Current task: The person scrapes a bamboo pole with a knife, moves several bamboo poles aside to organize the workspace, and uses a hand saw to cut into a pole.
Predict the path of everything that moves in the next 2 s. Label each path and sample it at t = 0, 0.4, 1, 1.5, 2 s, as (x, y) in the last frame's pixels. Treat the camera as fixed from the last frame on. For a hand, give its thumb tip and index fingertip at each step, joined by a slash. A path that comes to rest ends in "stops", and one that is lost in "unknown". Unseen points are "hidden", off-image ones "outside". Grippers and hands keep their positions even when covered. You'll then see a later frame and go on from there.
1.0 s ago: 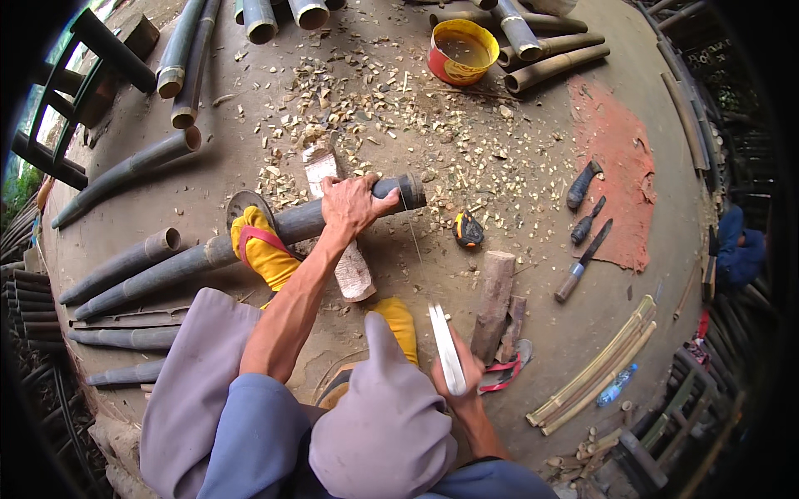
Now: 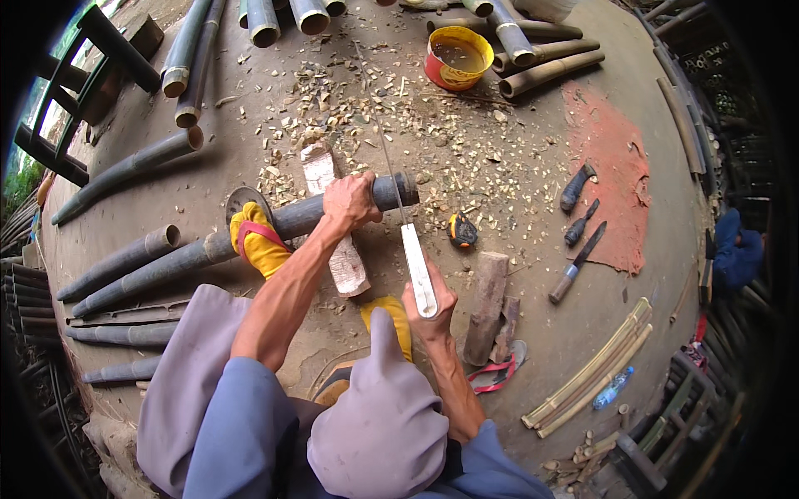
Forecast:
hand saw with white handle: (403, 215) (411, 204) (422, 262) (430, 324) (428, 342)
right hand: (415, 289)/(425, 256) (421, 278)/(427, 253) (434, 336)/(442, 314) (443, 401)/(456, 378) (446, 411)/(456, 390)

